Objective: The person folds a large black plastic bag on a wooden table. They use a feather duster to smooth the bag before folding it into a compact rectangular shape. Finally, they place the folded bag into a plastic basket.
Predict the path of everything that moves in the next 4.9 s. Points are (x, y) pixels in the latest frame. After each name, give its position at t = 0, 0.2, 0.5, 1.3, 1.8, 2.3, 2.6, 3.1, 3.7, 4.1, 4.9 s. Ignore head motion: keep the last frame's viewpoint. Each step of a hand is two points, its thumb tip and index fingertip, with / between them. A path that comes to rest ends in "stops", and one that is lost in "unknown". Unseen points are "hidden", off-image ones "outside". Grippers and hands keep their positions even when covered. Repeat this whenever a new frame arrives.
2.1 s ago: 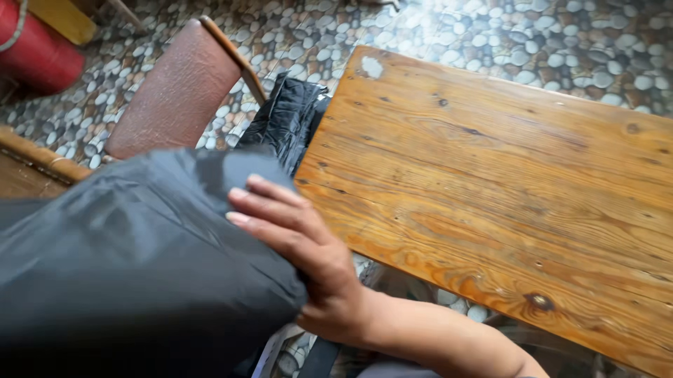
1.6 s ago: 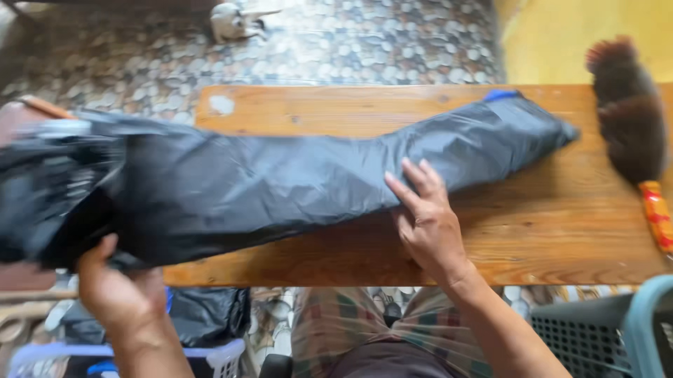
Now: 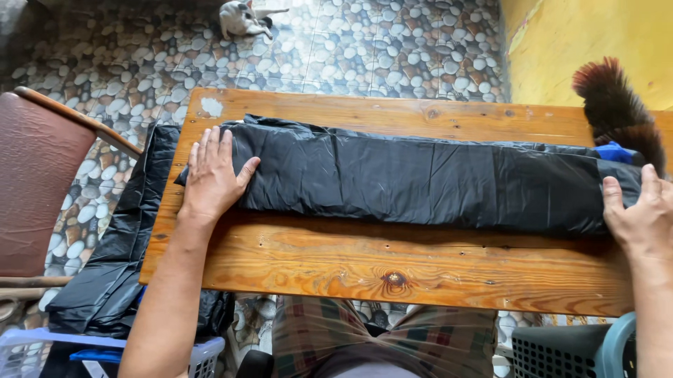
large black plastic bag with blue patch: (410, 181) (417, 181) (418, 180) (420, 182) (413, 179) (409, 180) (419, 183) (410, 184) (413, 180) (412, 182) (434, 179)
feather duster with orange handle: (629, 131) (629, 131) (629, 131) (629, 131) (517, 170) (429, 201) (385, 216) (272, 239) (380, 225) (361, 215) (432, 230)
left hand: (257, 161)/(228, 132) (248, 146)/(217, 117) (273, 152)/(257, 116) (307, 156)/(298, 130) (239, 145)/(229, 124) (236, 145)/(230, 130) (225, 140)/(228, 129) (217, 142)/(222, 129) (232, 142)/(216, 120) (236, 142)/(216, 112) (259, 155)/(264, 127)
right hand: (611, 181)/(652, 169) (630, 168)/(653, 170) (635, 170)/(651, 162) (577, 167)/(600, 151) unknown

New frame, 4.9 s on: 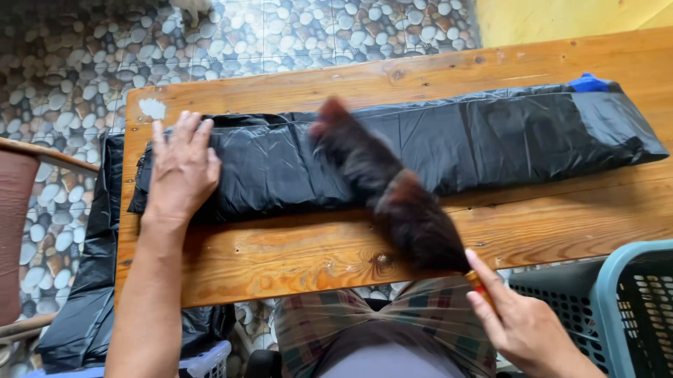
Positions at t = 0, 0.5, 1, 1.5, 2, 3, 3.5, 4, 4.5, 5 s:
large black plastic bag with blue patch: (405, 145) (403, 147) (399, 147) (397, 153) (394, 182) (406, 158) (409, 154) (394, 162) (397, 157) (416, 157)
feather duster with orange handle: (405, 205) outside (667, 76) outside outside outside (618, 99) (563, 119) (281, 216) (369, 199)
left hand: (211, 153)/(210, 120) (283, 147)/(270, 119) (283, 140)/(270, 114) (269, 122)/(260, 119) (276, 284)/(262, 235) (266, 198)/(238, 152) (236, 208)/(200, 171) (222, 208)/(190, 174) (212, 206)/(187, 174) (216, 206)/(195, 175)
right hand: (474, 304)/(471, 253) (671, 165)/outside outside (569, 123)/(564, 88) (635, 230)/(637, 219) (609, 156)/(618, 133) unknown

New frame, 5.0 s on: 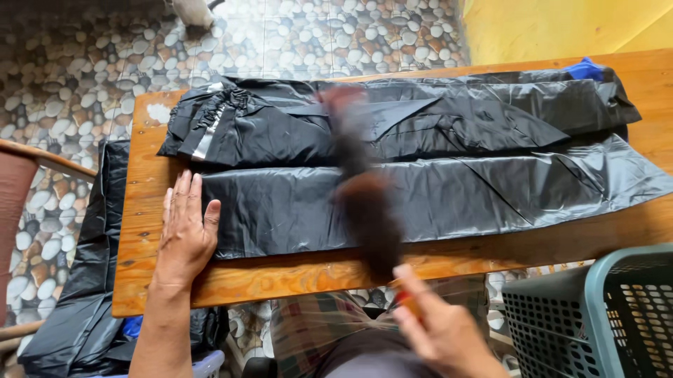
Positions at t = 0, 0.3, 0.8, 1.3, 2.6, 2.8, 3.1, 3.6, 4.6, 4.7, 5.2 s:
feather duster with orange handle: (366, 200) (432, 181) (285, 242) (276, 246) (312, 213) (509, 167) (363, 202) (524, 168) (586, 170) (580, 174) (565, 184)
left hand: (217, 206)/(197, 176) (217, 207)/(197, 176) (205, 206)/(181, 176) (209, 207)/(180, 174) (210, 209)/(186, 176) (213, 209)/(188, 176) (213, 207)/(188, 175) (218, 207)/(183, 173) (265, 138)/(261, 128) (261, 140)/(256, 139) (278, 222)/(269, 179)
right hand: (408, 311)/(413, 266) (458, 290)/(467, 253) (367, 331)/(361, 286) (365, 330)/(356, 288) (386, 315)/(383, 270) (488, 272)/(507, 240) (398, 309)/(401, 265) (504, 266)/(524, 235) (547, 235)/(573, 215) (547, 234)/(571, 214) (539, 244)/(564, 220)

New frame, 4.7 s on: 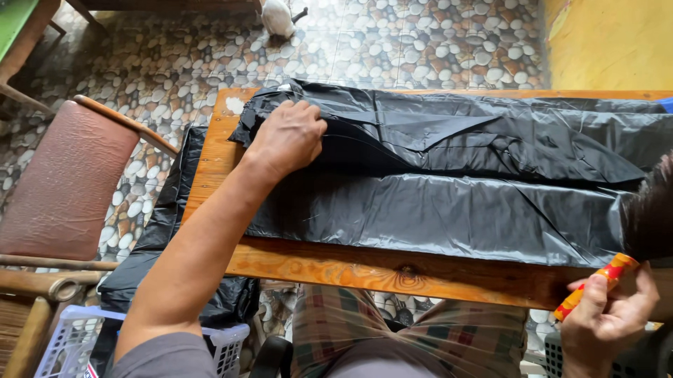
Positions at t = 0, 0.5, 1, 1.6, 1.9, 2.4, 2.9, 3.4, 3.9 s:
large black plastic bag with blue patch: (447, 173) (442, 174) (425, 174) (427, 172) (442, 169) (452, 175) (456, 175) stops
feather duster with orange handle: (652, 215) (632, 223) (368, 206) (396, 193) (499, 190) (658, 217) (670, 164) (658, 165) outside
left hand: (315, 137)/(312, 135) (317, 212)/(315, 171) (291, 238)/(281, 211) (290, 236)/(278, 208) (291, 226)/(281, 207) (294, 188)/(281, 179) (374, 141)/(374, 109) (379, 129)/(373, 110) (379, 129)/(379, 109)
right hand: (603, 277)/(638, 261) (590, 286)/(627, 265) (388, 323)/(398, 278) (425, 307)/(433, 267) (458, 310)/(481, 276) (575, 307)/(609, 290) (587, 258)/(613, 237) (552, 266)/(577, 246) (579, 318)/(614, 299)

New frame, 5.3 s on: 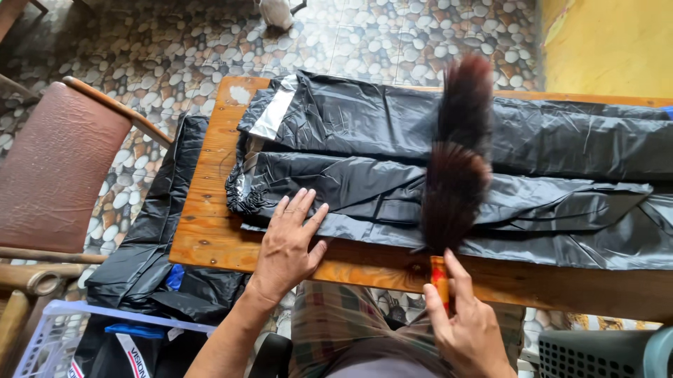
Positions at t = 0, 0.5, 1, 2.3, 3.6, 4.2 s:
large black plastic bag with blue patch: (447, 173) (457, 168) (471, 168) (477, 173) (469, 171) (465, 169)
feather duster with orange handle: (457, 173) (608, 197) (404, 198) outside (410, 205) (344, 205)
left hand: (324, 239)/(326, 205) (321, 238)/(315, 203) (327, 183)/(306, 181) (401, 89)/(397, 92) (357, 245)/(345, 213) (336, 251)/(335, 237)
right hand: (424, 299)/(441, 254) (549, 299)/(577, 277) (456, 317)/(456, 274) (604, 266)/(632, 248) (438, 321)/(445, 278) (413, 313)/(407, 268)

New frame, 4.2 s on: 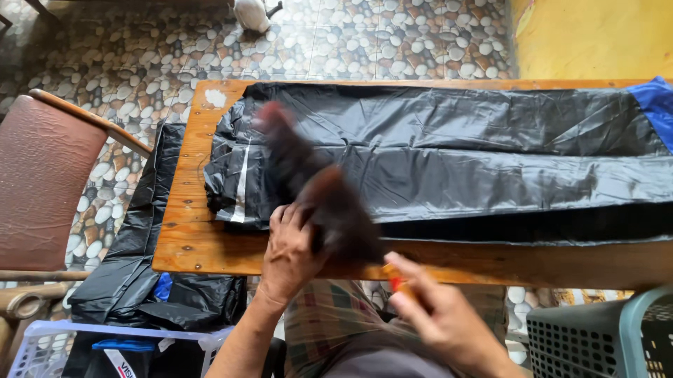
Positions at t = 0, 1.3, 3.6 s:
feather duster with orange handle: (326, 200) (354, 201) hidden
left hand: (321, 246)/(320, 232) (332, 235)/(312, 217) (263, 106)/(234, 69)
right hand: (400, 300)/(391, 257) (428, 305)/(422, 260) (663, 139)/outside

